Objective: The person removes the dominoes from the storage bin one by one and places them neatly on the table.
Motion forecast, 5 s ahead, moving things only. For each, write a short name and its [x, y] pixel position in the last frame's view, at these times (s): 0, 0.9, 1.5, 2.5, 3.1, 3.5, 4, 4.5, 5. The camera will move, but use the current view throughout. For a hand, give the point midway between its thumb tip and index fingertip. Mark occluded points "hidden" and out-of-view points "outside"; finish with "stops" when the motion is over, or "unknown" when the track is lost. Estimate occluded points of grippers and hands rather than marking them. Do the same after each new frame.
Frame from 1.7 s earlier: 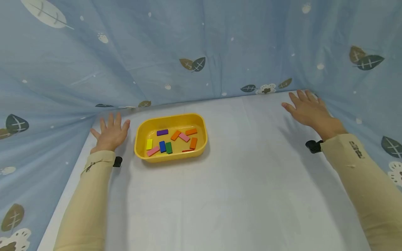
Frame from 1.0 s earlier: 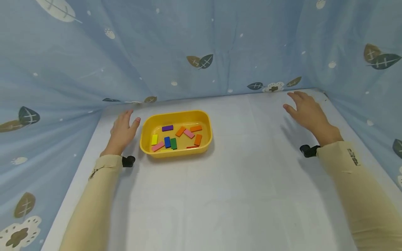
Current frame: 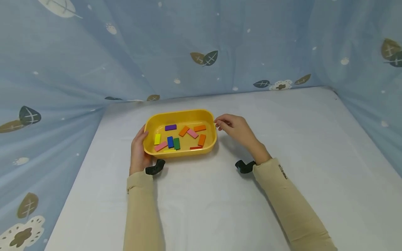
orange domino: [202, 140] hidden hidden [197, 146] [196, 145] [198, 137] [205, 123] [220, 115] [221, 128]
right hand: [215, 123] [188, 137] [192, 148] [193, 150] [194, 145] [195, 136] [205, 121] [219, 112] [224, 122]

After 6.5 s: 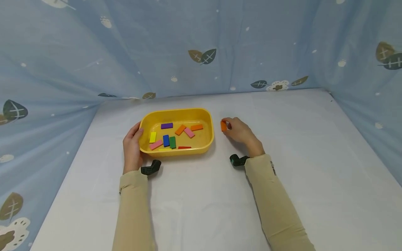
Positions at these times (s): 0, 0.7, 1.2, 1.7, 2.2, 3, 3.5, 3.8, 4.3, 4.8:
pink domino: [189, 132] [189, 132] [189, 132] [189, 132] [189, 132] [191, 137] [193, 140] [192, 137] [190, 126] [208, 114]
right hand: [223, 126] [220, 116] [197, 122] [191, 128] [184, 131] [189, 139] [189, 140] [188, 137] [185, 128] [204, 115]

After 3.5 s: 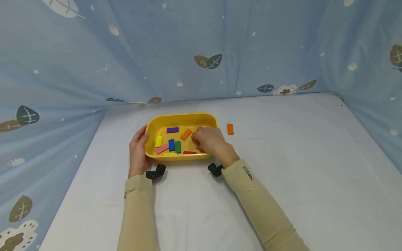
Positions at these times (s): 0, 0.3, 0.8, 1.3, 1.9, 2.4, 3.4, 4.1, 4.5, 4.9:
pink domino: [198, 145] [196, 142] [195, 131] [213, 119] [235, 125] [239, 129] stops
right hand: [194, 145] [193, 142] [190, 133] [209, 120] [233, 122] [239, 128] [239, 128] [239, 128] [234, 117] [207, 120]

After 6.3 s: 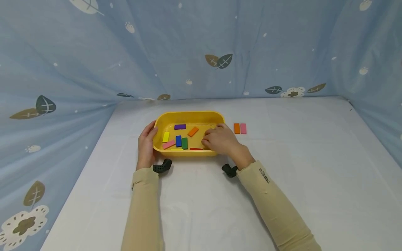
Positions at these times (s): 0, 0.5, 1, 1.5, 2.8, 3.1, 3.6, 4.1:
orange domino: hidden hidden [207, 147] [207, 146] [245, 120] [250, 125] [252, 128] [251, 128]
right hand: [202, 143] [204, 144] [204, 147] [203, 145] [246, 109] [250, 116] [251, 123] [252, 129]

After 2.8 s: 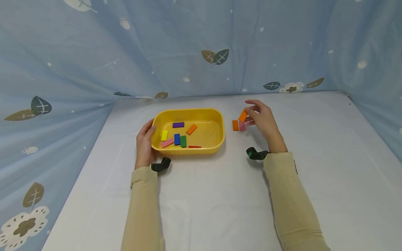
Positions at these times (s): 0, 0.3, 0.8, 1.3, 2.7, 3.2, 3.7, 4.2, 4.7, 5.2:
orange domino: [244, 116] [248, 121] [250, 124] stops
red domino: [195, 146] [195, 146] [195, 146] [195, 146] [195, 146] [195, 146] hidden hidden hidden [186, 146]
right hand: [244, 104] [248, 112] [250, 119] [250, 125] [240, 108] [203, 123] [182, 144] [184, 148] stops

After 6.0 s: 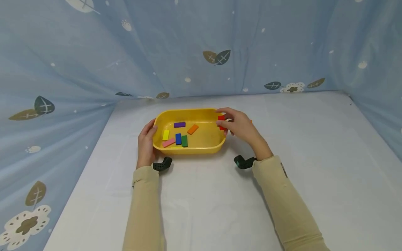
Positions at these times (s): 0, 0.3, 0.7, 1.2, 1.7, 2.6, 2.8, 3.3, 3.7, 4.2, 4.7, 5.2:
red domino: [222, 123] [238, 113] [252, 117] [258, 123] [258, 124] [255, 125] stops
right hand: [214, 118] [235, 110] [251, 113] [258, 120] [261, 123] [257, 125] [257, 125] [261, 116] [247, 108] [212, 119] [186, 141] [175, 144]

